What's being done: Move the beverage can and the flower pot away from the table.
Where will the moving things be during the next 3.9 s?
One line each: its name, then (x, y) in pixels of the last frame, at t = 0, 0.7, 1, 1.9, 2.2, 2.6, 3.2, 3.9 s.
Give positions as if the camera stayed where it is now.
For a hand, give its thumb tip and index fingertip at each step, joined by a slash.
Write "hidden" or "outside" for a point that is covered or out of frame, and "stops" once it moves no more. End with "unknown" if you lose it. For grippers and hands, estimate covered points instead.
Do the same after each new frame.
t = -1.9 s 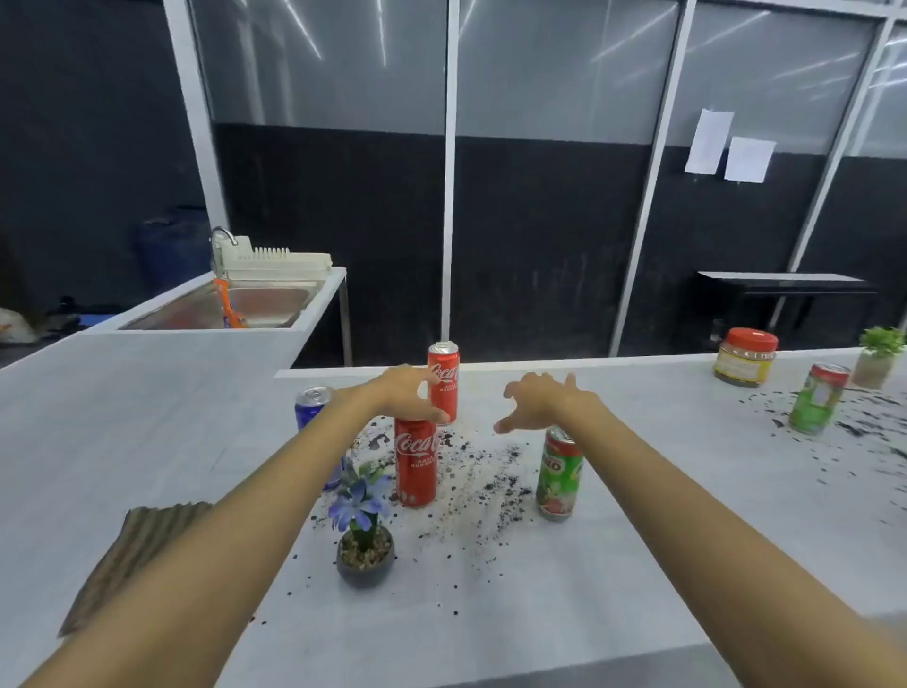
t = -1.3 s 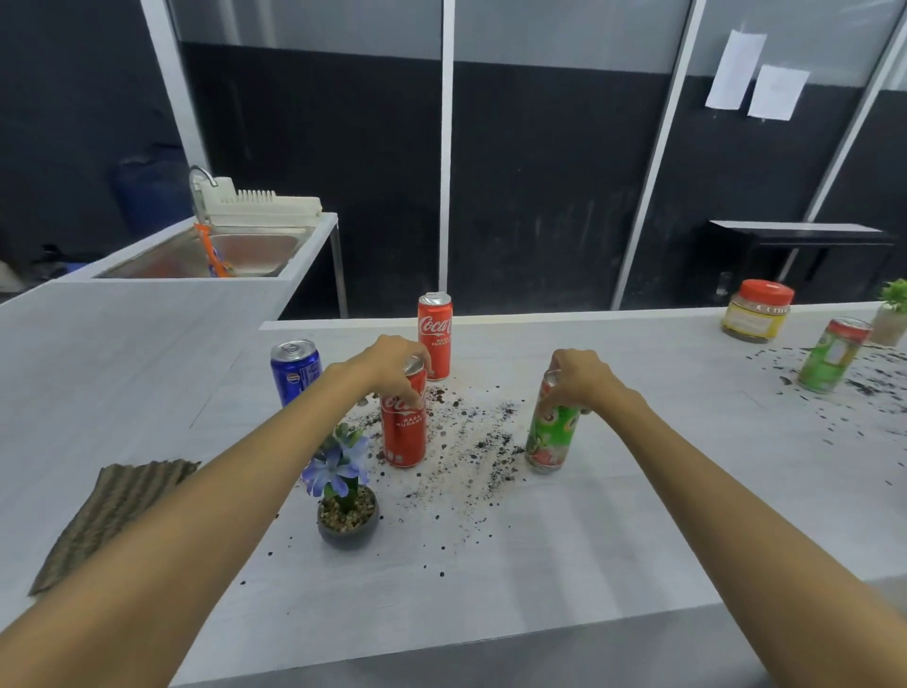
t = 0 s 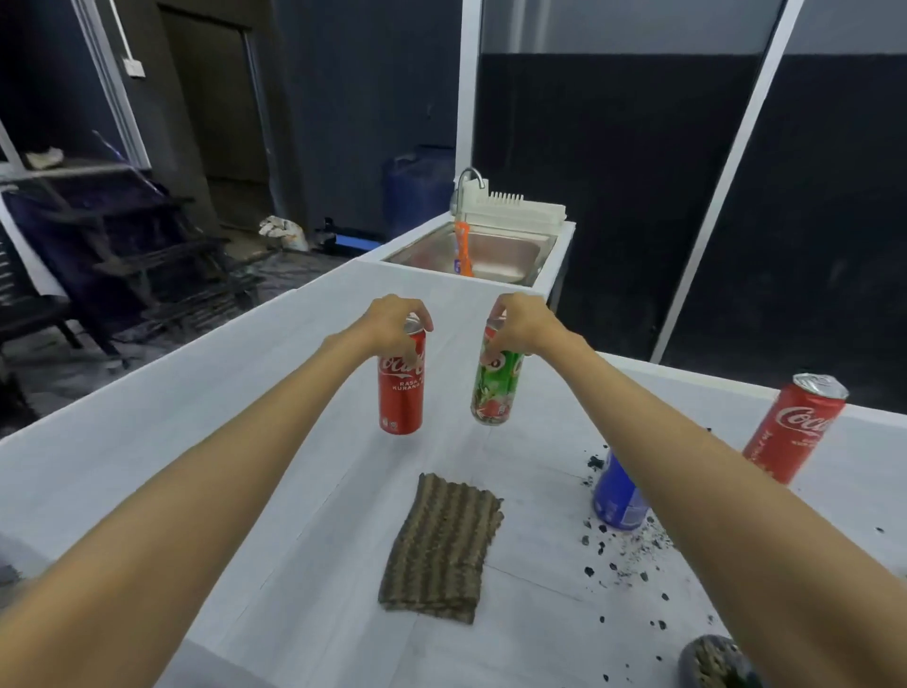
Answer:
green Milo can: (497, 374) (477, 378) stops
blue Pepsi can: (619, 492) (619, 492) (619, 492) (619, 464) (504, 419) (350, 415) (317, 427) (306, 414)
red Coca-Cola can: (792, 430) (792, 430) (792, 430) (756, 409) (662, 361) (455, 376) (405, 404) (406, 404)
left hand: (415, 358)/(427, 327) (506, 341)/(507, 314) (666, 396)/(665, 371) (665, 431)/(623, 392) (536, 381)/(500, 345) (378, 380)/(357, 343) (346, 390)/(331, 346) outside/(504, 580)
right hand: (479, 361)/(492, 327) (521, 351)/(537, 313) (686, 373)/(697, 357) (750, 387)/(773, 351) (648, 334)/(665, 288) (428, 352)/(457, 306) (379, 409)/(426, 349) outside

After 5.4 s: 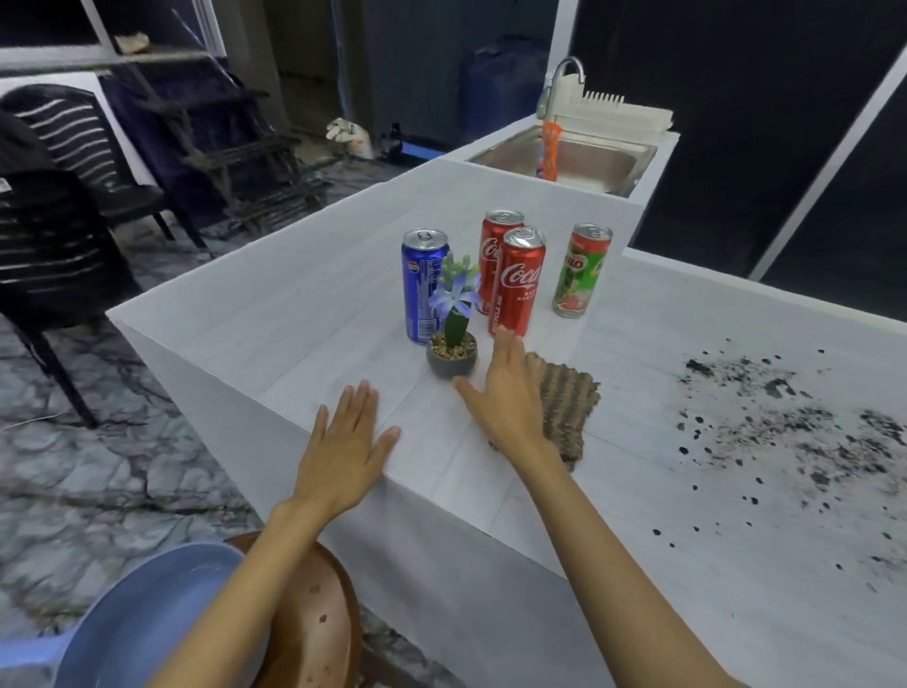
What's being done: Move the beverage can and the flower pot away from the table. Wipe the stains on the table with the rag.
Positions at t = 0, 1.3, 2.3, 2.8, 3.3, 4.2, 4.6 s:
olive-brown ribbed rag: (563, 407) (706, 486) (710, 412) (751, 404) (709, 382) (739, 365) (733, 353)
left hand: (395, 420)/(377, 378) (588, 419)/(585, 382) (591, 360)/(596, 340) (613, 355)/(617, 331) (604, 358)/(609, 337) (618, 351)/(619, 332) (646, 339)/(645, 320)
right hand: (465, 374)/(513, 329) (693, 494)/(687, 442) (719, 423)/(696, 377) (764, 402)/(757, 372) (713, 381)/(701, 355) (736, 365)/(711, 334) (743, 365)/(734, 334)

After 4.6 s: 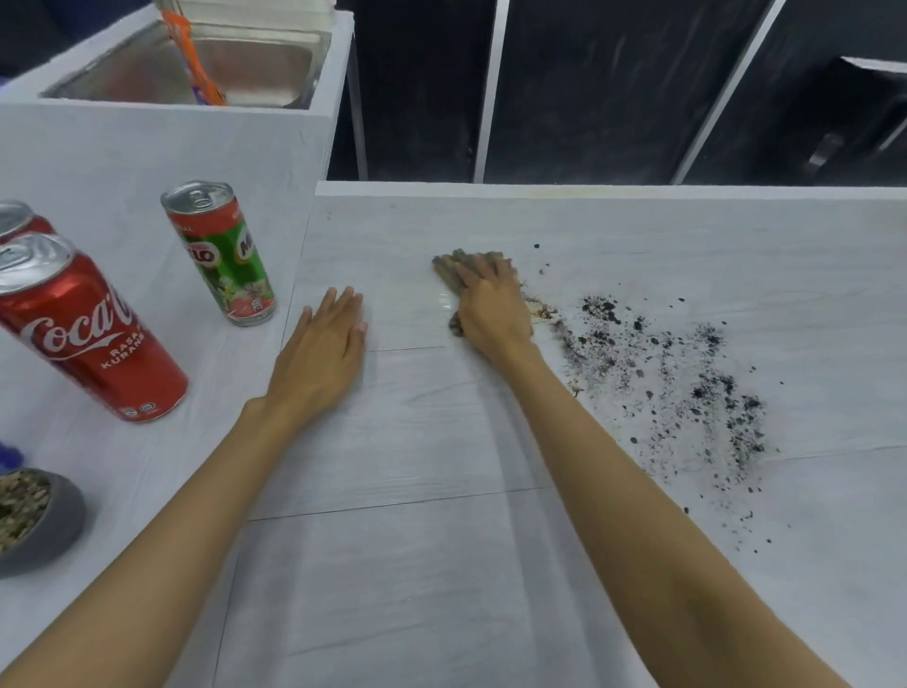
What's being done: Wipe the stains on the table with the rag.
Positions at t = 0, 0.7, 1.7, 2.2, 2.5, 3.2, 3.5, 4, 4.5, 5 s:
olive-brown ribbed rag: (462, 285) (478, 276) (681, 428) (897, 542) (661, 418) (769, 553) (704, 414) (630, 508) (532, 480) (519, 440)
left hand: (359, 320)/(354, 289) (371, 318)/(367, 285) (499, 420)/(481, 371) (534, 420)/(521, 372) (534, 420)/(521, 370) (534, 421)/(521, 371) (534, 421)/(522, 372) (478, 407)/(480, 364) (444, 409)/(459, 360) (442, 408)/(458, 358)
right hand: (475, 295)/(458, 259) (467, 299)/(459, 253) (683, 431)/(682, 386) (876, 535)/(892, 486) (656, 431)/(659, 373) (715, 547)/(749, 498) (717, 414)/(725, 369) (655, 522)/(602, 466) (539, 509)/(497, 451) (527, 454)/(492, 405)

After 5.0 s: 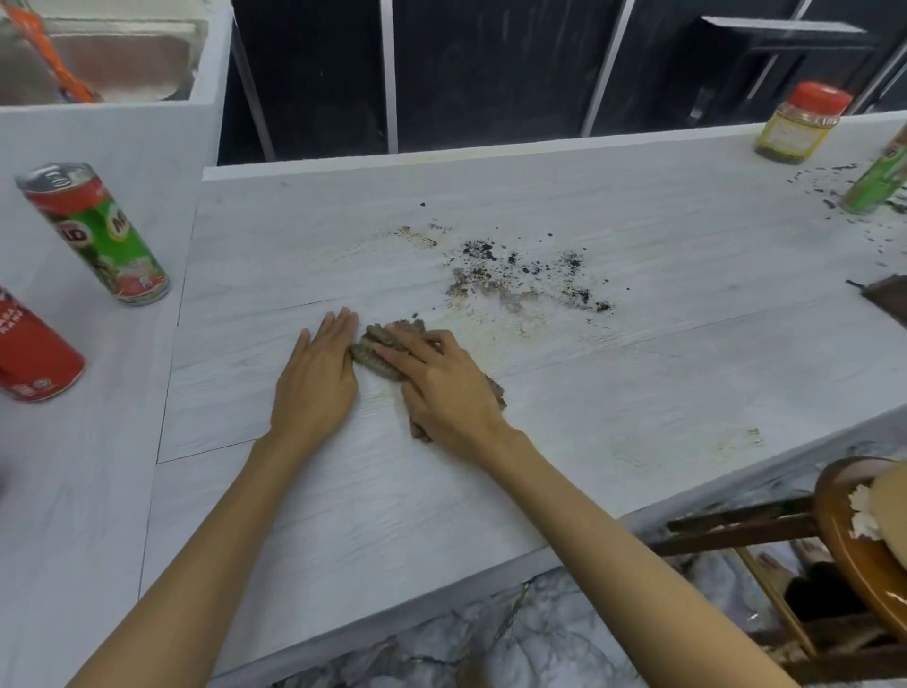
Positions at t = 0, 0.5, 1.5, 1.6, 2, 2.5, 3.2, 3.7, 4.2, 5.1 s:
olive-brown ribbed rag: (407, 363) (611, 297) (650, 264) (594, 257) (614, 233) (490, 282) (475, 268) (410, 216) (456, 197) (445, 246)
left hand: (336, 348)/(348, 305) (401, 328)/(395, 297) (426, 298)/(408, 272) (425, 297)/(408, 272) (423, 294)/(408, 270) (414, 288)/(399, 265) (387, 272)/(375, 248) (333, 262)/(318, 238) stops
right hand: (412, 372)/(381, 339) (623, 289)/(605, 245) (648, 265)/(644, 238) (587, 260)/(579, 230) (623, 220)/(603, 204) (503, 271)/(468, 250) (489, 249)/(453, 235) (416, 206)/(387, 201) (453, 185)/(427, 180) (450, 242)/(419, 233)

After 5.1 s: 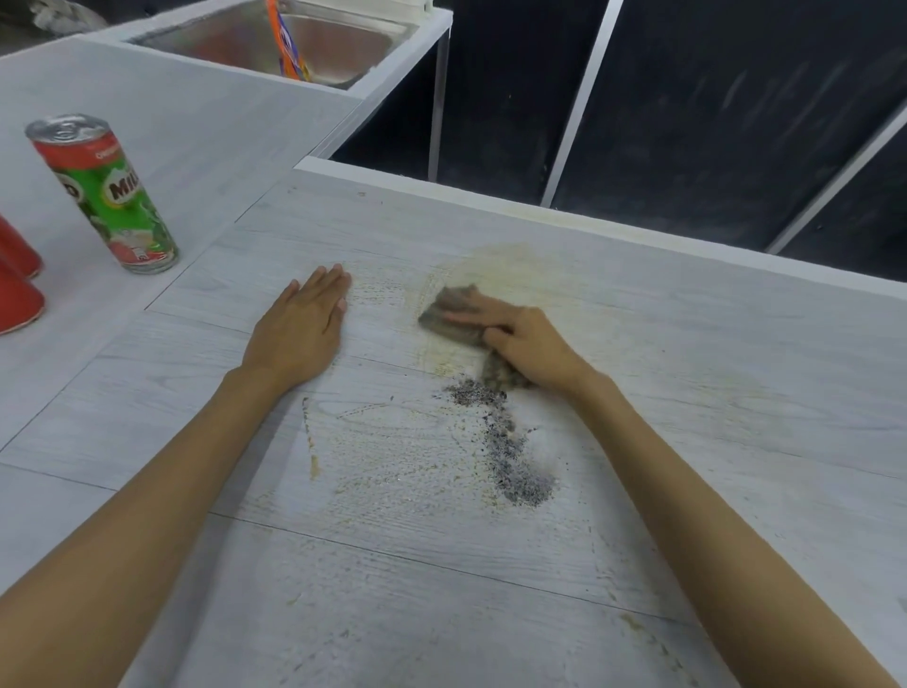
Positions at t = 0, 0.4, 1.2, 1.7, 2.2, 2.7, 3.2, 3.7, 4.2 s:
olive-brown ribbed rag: (471, 332) (543, 307) (706, 507) (664, 515) (504, 445) outside (512, 435) (604, 410) (578, 443)
left hand: (339, 300)/(344, 270) (323, 320)/(334, 289) (344, 378)/(356, 333) (361, 384)/(376, 343) (386, 390)/(398, 347) (389, 395)/(401, 351) (388, 393)/(400, 349) (331, 382)/(348, 337) (321, 380)/(340, 337)
right hand: (479, 330)/(444, 305) (550, 291)/(522, 269) (714, 504)/(720, 450) (699, 551)/(687, 474) (519, 447)/(537, 403) outside (491, 435)/(530, 395) (589, 399)/(590, 357) (599, 435)/(578, 377)

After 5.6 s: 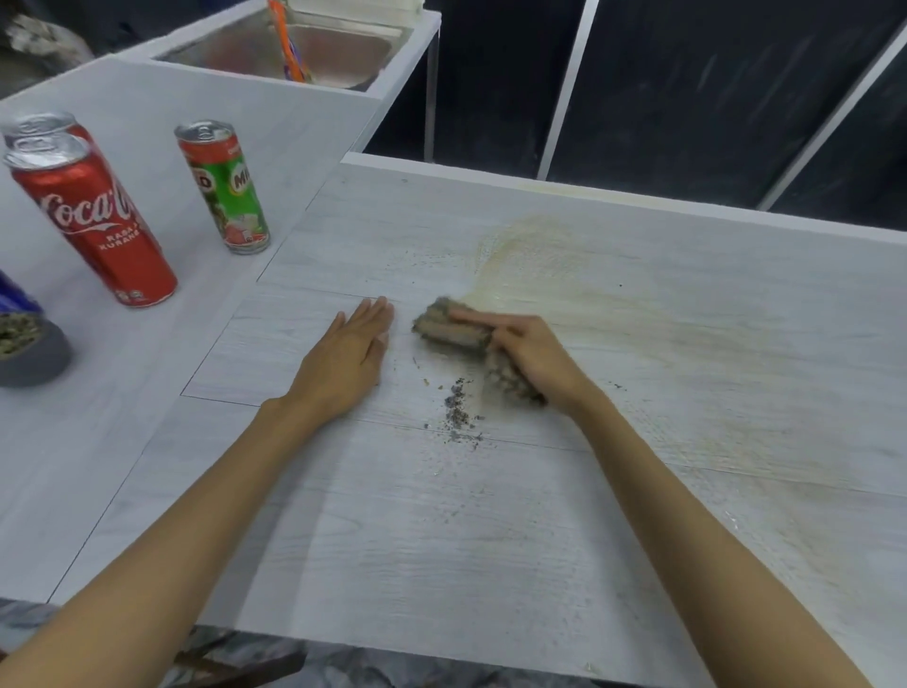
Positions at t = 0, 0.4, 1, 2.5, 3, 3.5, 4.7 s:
olive-brown ribbed rag: (475, 346) (480, 253) (524, 357) (445, 379) (504, 352) (434, 312) (524, 346)
left hand: (382, 330)/(389, 297) (341, 317)/(350, 285) (366, 340)/(379, 307) (367, 344)/(385, 313) (367, 344)/(385, 315) (362, 341)/(376, 307) (378, 358)/(390, 321)
right hand: (490, 331)/(455, 312) (472, 242)/(462, 225) (531, 355)/(486, 327) (435, 383)/(489, 318) (504, 351)/(518, 338) (408, 307)/(453, 280) (472, 357)/(500, 323)

